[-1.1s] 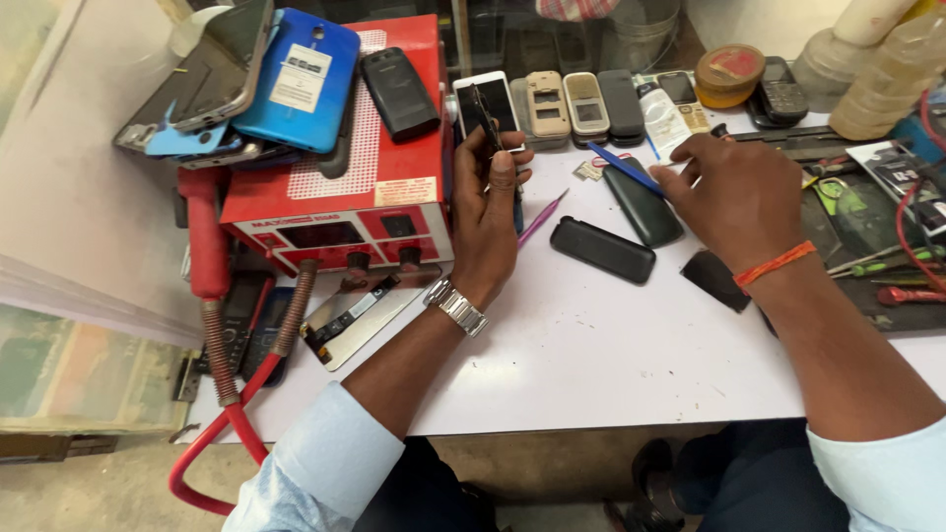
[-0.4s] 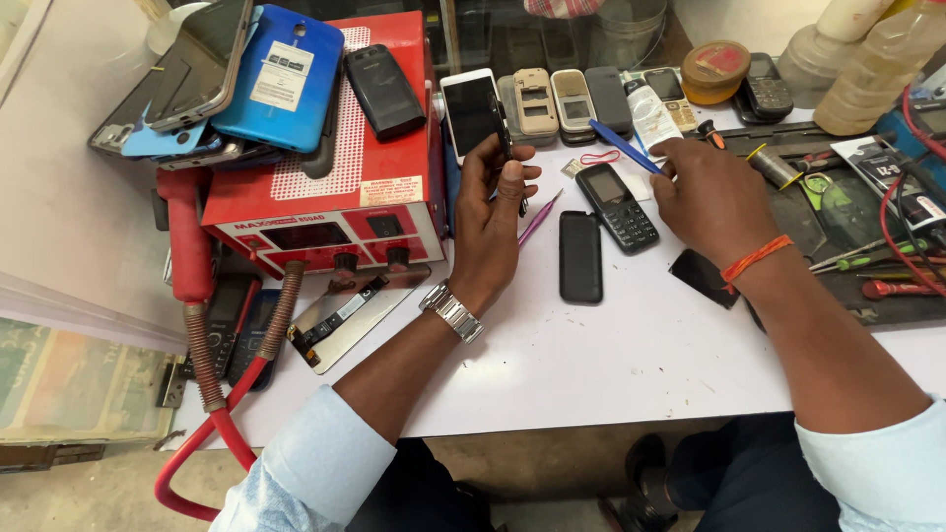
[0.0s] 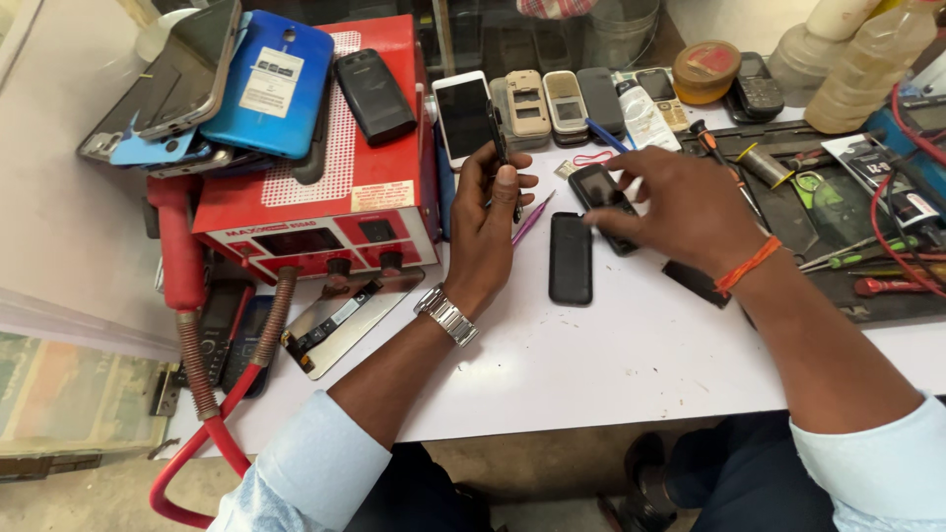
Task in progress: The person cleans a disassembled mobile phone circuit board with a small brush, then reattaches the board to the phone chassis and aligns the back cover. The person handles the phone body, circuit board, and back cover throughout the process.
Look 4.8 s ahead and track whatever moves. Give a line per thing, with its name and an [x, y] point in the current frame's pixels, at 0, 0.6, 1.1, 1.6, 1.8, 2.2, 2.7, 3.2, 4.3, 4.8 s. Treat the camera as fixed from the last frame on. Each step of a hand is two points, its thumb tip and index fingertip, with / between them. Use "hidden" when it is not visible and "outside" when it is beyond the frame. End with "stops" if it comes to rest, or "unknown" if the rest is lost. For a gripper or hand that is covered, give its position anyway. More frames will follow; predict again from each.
phone body with blue circuit board: [498, 142] [501, 146] [501, 147] [512, 166] [514, 169] [508, 173] [481, 163] [493, 147] [563, 137] [546, 155]
black phone back cover: [571, 259] [627, 241] stops
black keypad phone: [603, 201] [620, 181] stops
left hand: [509, 167]/[515, 146] [509, 167]/[516, 149] [511, 168]/[519, 149] [484, 158]/[534, 166] [482, 157]/[537, 172] [492, 154]/[527, 167] [481, 165]/[498, 158] [497, 161]/[506, 143] [555, 146]/[561, 124] [540, 139]/[555, 159]
right hand: [598, 220]/[617, 177] [620, 213]/[631, 161] [671, 131]/[658, 107] [652, 134]/[647, 114] [637, 146]/[636, 122] [618, 163]/[620, 143] [616, 163]/[621, 149] [592, 186]/[606, 165] [633, 109]/[649, 108] [705, 100]/[717, 89]

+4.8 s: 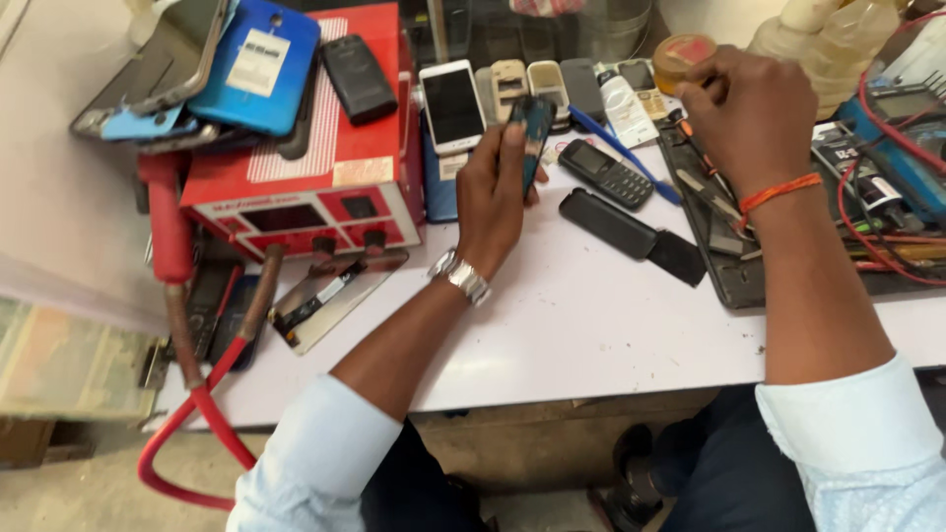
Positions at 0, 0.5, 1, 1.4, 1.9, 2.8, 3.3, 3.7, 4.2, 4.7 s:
phone body with blue circuit board: [529, 142] [497, 151] [514, 160] [533, 173] [542, 167] [564, 177] [577, 167] [584, 165] [594, 145] [588, 144]
black phone back cover: [608, 223] [608, 223] [593, 172] [604, 155] [564, 172] [564, 170] [571, 156] [579, 154] [590, 138] [583, 137]
left hand: [522, 126]/[538, 146] [483, 139]/[517, 156] [491, 149]/[533, 163] [503, 157]/[553, 171] [520, 158]/[569, 168] [563, 172]/[577, 156] [568, 175]/[574, 156] [578, 175]/[577, 162] [592, 190]/[591, 176] [587, 187]/[590, 163]
right hand: [684, 90]/[696, 80] [594, 196]/[620, 172] [608, 184]/[612, 180] [620, 138]/[613, 139] [590, 169]/[588, 154] [593, 152]/[595, 125] [587, 160]/[576, 144] [596, 163]/[585, 149] [617, 125]/[596, 127] [600, 134]/[619, 73]

